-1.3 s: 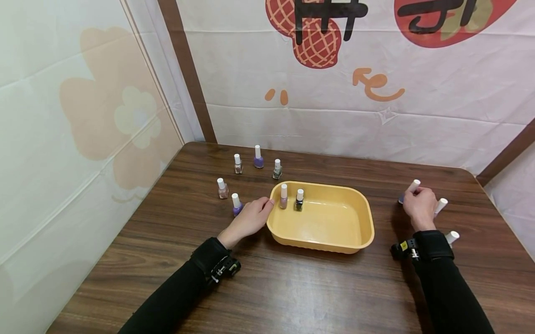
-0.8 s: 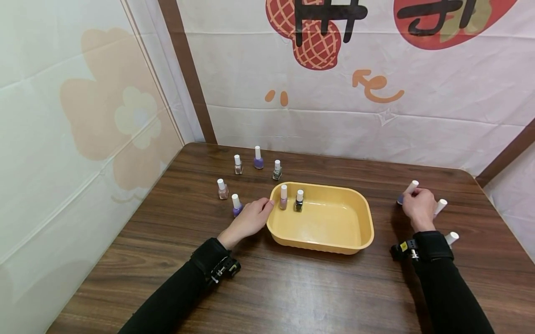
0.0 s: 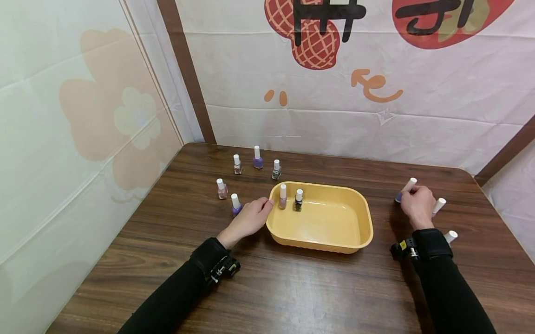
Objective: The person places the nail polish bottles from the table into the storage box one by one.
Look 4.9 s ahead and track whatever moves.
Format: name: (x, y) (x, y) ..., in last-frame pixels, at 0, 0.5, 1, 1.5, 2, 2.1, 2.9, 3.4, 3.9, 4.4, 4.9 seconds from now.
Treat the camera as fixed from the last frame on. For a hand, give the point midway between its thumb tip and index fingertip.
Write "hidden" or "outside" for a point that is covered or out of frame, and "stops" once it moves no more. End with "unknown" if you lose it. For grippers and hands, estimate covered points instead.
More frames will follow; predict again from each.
light blue nail polish bottle: (406, 190) (404, 187) (401, 184) (395, 180) (390, 176) (389, 175) (379, 171) (368, 170) (360, 168) (349, 167) (336, 170)
right hand: (395, 190) (394, 187) (390, 183) (384, 179) (379, 175) (378, 175) (367, 170) (356, 169) (349, 169) (338, 168) (326, 171)

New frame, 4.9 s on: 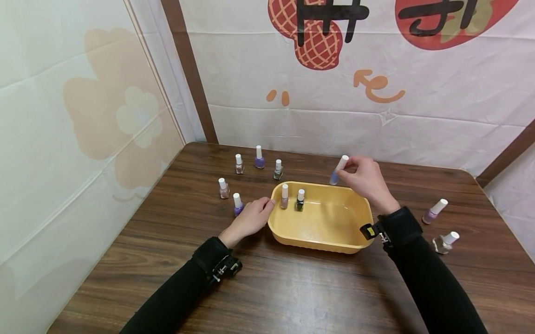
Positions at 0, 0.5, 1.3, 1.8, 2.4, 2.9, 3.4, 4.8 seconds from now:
light blue nail polish bottle: (339, 170) (333, 171) (323, 177) (321, 187) (318, 195) stops
right hand: (328, 171) (322, 172) (313, 179) (311, 188) (308, 195) (307, 198) (307, 198) (310, 191)

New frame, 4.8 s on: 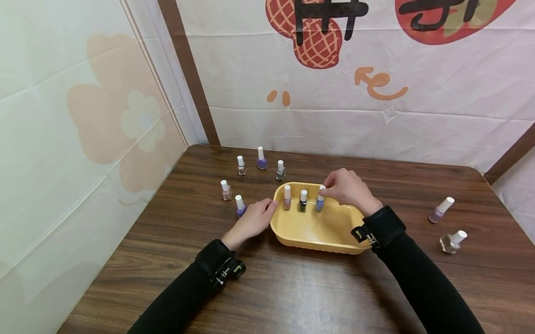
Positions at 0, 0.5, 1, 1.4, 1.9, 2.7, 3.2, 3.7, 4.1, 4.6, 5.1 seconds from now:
right hand: (312, 191) (315, 189) (326, 183) (342, 181) (363, 179) (404, 175) (426, 180) (432, 187) (432, 195) (435, 206) (430, 209)

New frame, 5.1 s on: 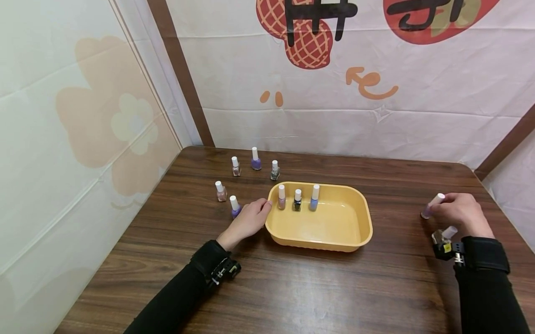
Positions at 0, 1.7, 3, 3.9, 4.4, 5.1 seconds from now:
mauve nail polish bottle: (433, 206) (433, 202) (430, 192) (413, 186) (400, 183) (386, 180)
right hand: (421, 205) (419, 203) (416, 191) (400, 187) (388, 184) (372, 182)

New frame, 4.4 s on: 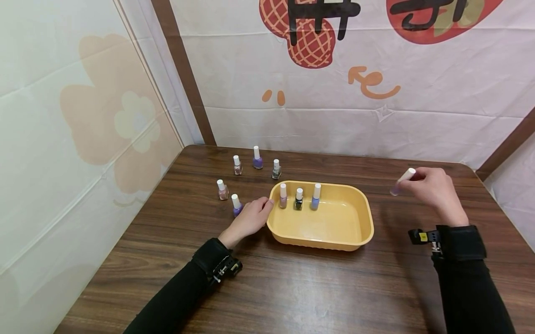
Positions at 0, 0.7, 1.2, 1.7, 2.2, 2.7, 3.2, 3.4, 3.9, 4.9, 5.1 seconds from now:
mauve nail polish bottle: (403, 182) (389, 180) (380, 179) (369, 180) (359, 182) (350, 183) (342, 186) (340, 186) (334, 189) (332, 196) (332, 197)
right hand: (389, 183) (374, 181) (366, 181) (357, 182) (346, 187) (337, 190) (330, 192) (327, 192) (323, 194) (322, 200) (322, 200)

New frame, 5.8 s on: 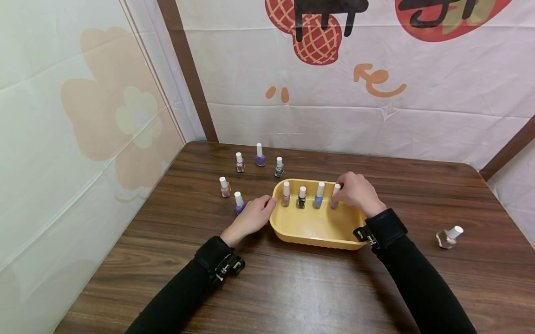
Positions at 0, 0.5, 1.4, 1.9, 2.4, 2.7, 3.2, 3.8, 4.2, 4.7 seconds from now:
right hand: (328, 200) (327, 200) (327, 187) (341, 182) (363, 183) (376, 186) (398, 191) (420, 196) (430, 207) (434, 225)

